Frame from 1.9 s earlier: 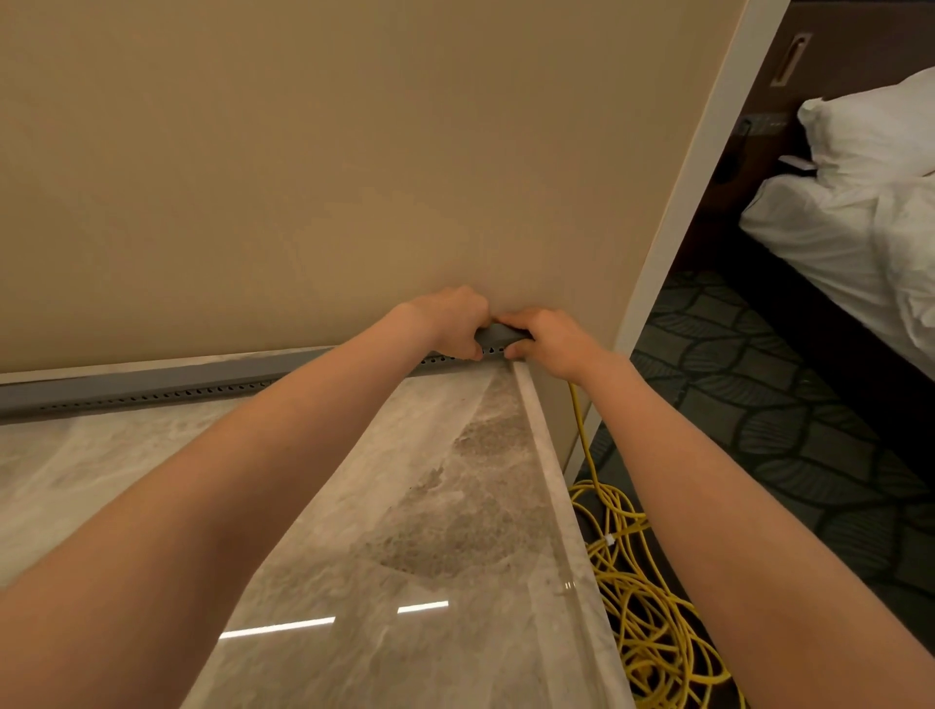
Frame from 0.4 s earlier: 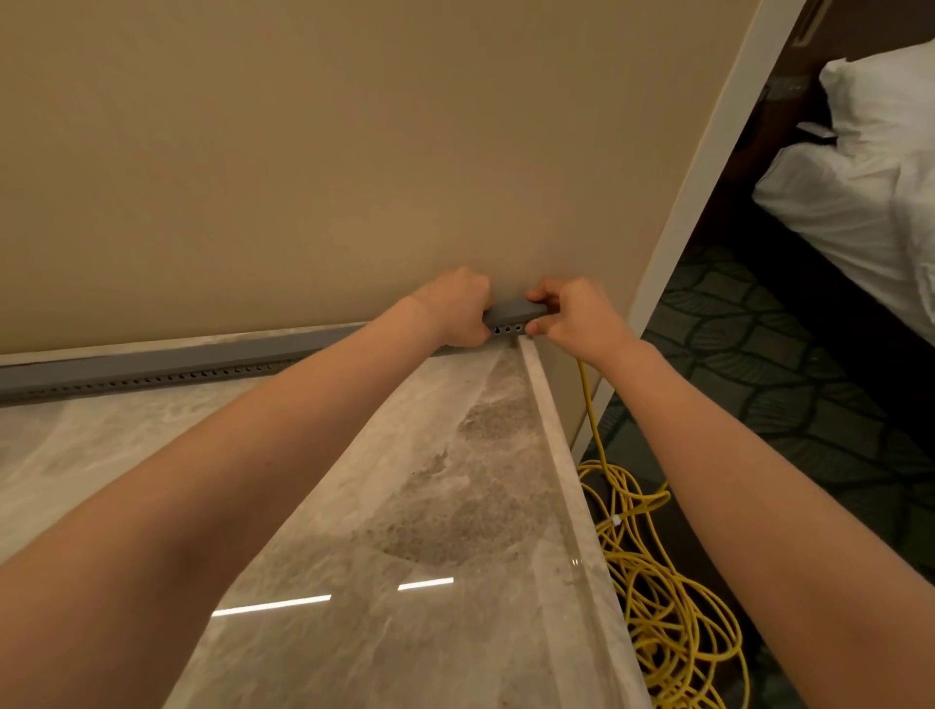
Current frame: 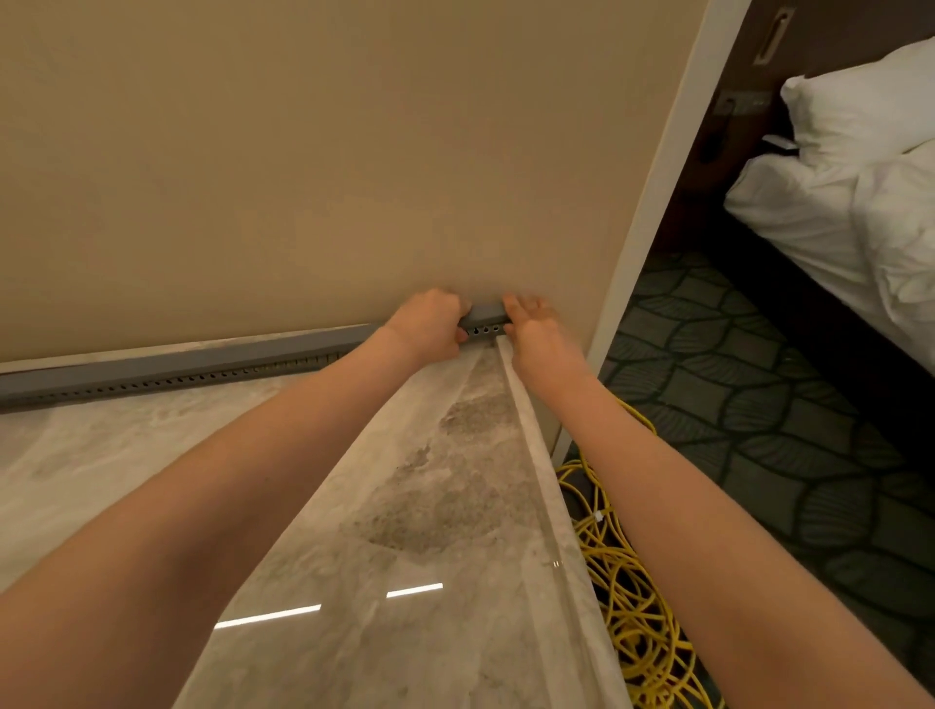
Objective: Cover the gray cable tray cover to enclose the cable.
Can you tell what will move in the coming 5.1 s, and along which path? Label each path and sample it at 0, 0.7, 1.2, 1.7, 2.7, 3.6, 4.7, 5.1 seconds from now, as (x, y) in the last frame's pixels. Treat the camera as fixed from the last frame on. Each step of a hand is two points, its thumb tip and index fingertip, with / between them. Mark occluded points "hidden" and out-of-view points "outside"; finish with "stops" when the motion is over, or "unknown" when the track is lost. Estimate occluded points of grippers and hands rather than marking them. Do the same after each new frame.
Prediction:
gray cable tray cover: (205, 360) (196, 358) (198, 357) (200, 359) (192, 362) (199, 359) (181, 366) (183, 364)
gray slotted cable tray base: (205, 377) (197, 378) (199, 378) (201, 380) (192, 382) (200, 381) (182, 385) (184, 384)
left hand: (459, 328)/(454, 317) (461, 315)/(472, 299) (463, 337)/(474, 310) (474, 330)/(476, 311) (472, 333)/(471, 321) (503, 323)/(488, 313) (477, 341)/(485, 318) (476, 335)/(476, 325)
right hand: (511, 324)/(509, 291) (504, 307)/(508, 299) (505, 319)/(506, 302) (511, 335)/(517, 309) (505, 344)/(515, 317) (521, 340)/(522, 311) (501, 347)/(506, 305) (501, 337)/(497, 313)

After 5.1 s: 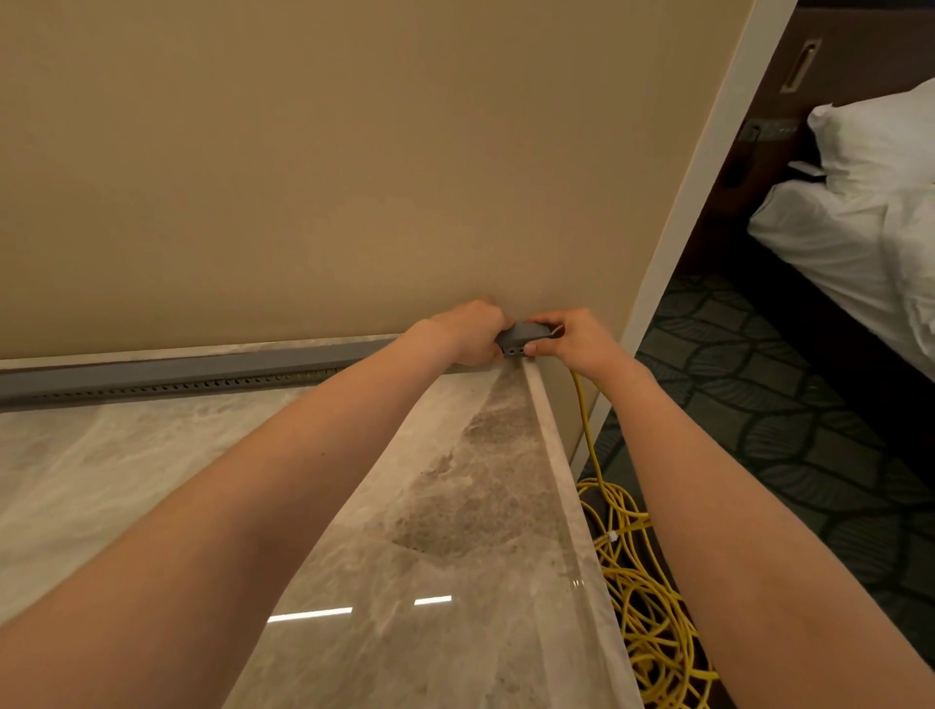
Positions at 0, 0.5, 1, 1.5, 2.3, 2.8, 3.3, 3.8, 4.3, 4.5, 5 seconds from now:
gray cable tray cover: (226, 364) (236, 359) (251, 362) (264, 362) (241, 364) (138, 375) (141, 374) (97, 382) (27, 391) outside outside
gray slotted cable tray base: (226, 383) (235, 382) (249, 381) (261, 379) (243, 382) (182, 382) stops
yellow cable: (636, 592) (636, 592) (636, 592) (625, 587) outside stops
left hand: (501, 348)/(500, 339) (498, 346)/(500, 343) (500, 349)/(501, 315) (462, 381)/(476, 348) (486, 366)/(489, 328) (333, 362)/(334, 309) (118, 388)/(134, 337) outside outside outside outside
right hand: (524, 352)/(521, 328) (524, 350)/(530, 341) (526, 345)/(528, 314) (536, 329)/(533, 342) (507, 319)/(512, 329) (385, 338)/(384, 327) (151, 380)/(158, 355) outside outside outside outside

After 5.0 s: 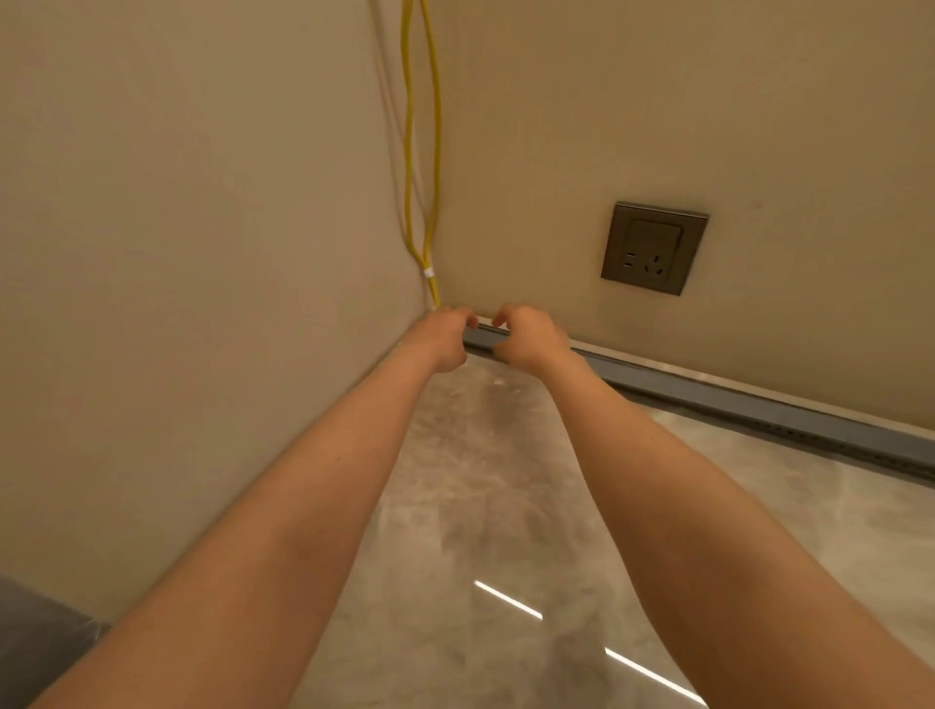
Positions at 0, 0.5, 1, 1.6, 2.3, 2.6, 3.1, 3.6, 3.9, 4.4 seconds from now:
gray cable tray cover: (701, 395) (637, 377) (642, 377) (659, 371) (648, 374) (646, 375) (642, 377) (636, 375) (638, 376) (627, 374)
gray slotted cable tray base: (701, 414) (701, 414) (664, 405) (667, 397) (620, 382) stops
yellow cable: (424, 251) (424, 251) (424, 251) (445, 256) (425, 249) (425, 249) (420, 250) (419, 258) stops
left hand: (454, 346)/(469, 319) (416, 331)/(422, 306) (435, 334)/(447, 297) (463, 331)/(473, 311) (451, 341)/(454, 318) (437, 321)/(453, 325) (432, 314)/(456, 321) (454, 334)/(455, 331) (452, 333)/(449, 327) (439, 333)/(445, 333)
right hand: (502, 344)/(495, 322) (476, 353)/(475, 322) (493, 347)/(493, 327) (508, 340)/(511, 327) (494, 337)/(501, 329) (497, 345)/(502, 334) (497, 347)/(499, 339) (495, 348)/(494, 323) (485, 345)/(496, 333) (473, 340)/(479, 331)

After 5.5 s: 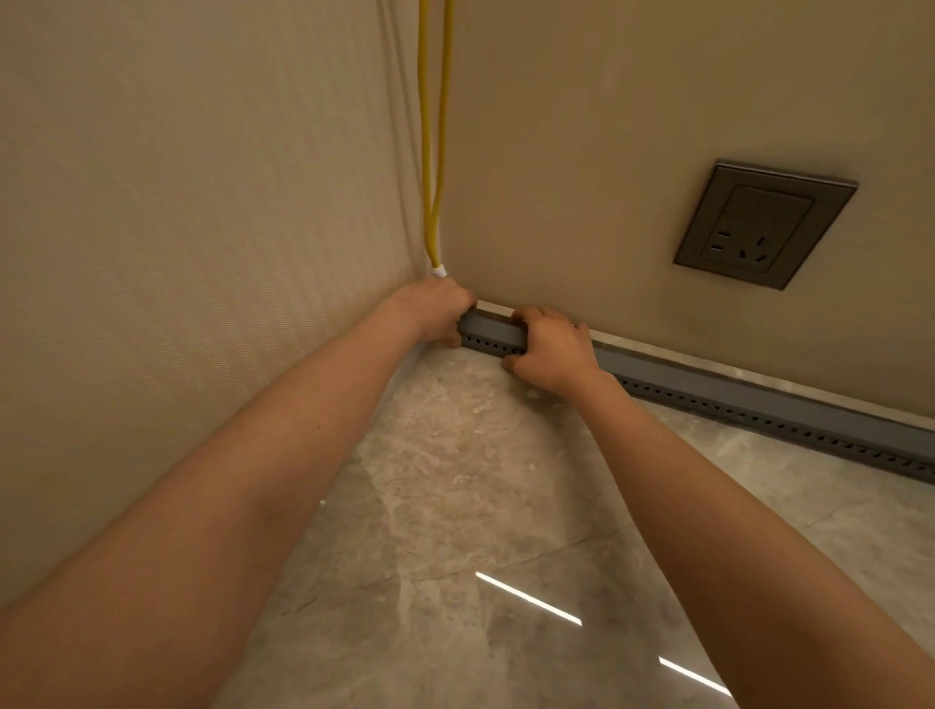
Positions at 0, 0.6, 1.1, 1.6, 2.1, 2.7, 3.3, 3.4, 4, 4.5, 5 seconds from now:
gray cable tray cover: (694, 383) (727, 392) (722, 386) (749, 393) (779, 400) (829, 410) (888, 425) (926, 436) outside stops
gray slotted cable tray base: (694, 405) (730, 416) (724, 410) (753, 417) (783, 425) (834, 435) (871, 443) (904, 455) outside outside outside
left hand: (455, 336)/(464, 308) (509, 350)/(506, 322) (501, 347)/(505, 323) (494, 338)/(500, 316) (565, 365)/(580, 316) (597, 363)/(612, 334) (814, 415)/(851, 393) (876, 435)/(907, 415) (899, 432)/outside (899, 436)/outside (890, 441)/(927, 407)
right hand: (509, 357)/(515, 318) (562, 370)/(558, 338) (563, 363)/(556, 331) (606, 372)/(616, 346) (639, 380)/(636, 340) (677, 385)/(678, 353) (913, 452)/outside outside outside outside outside

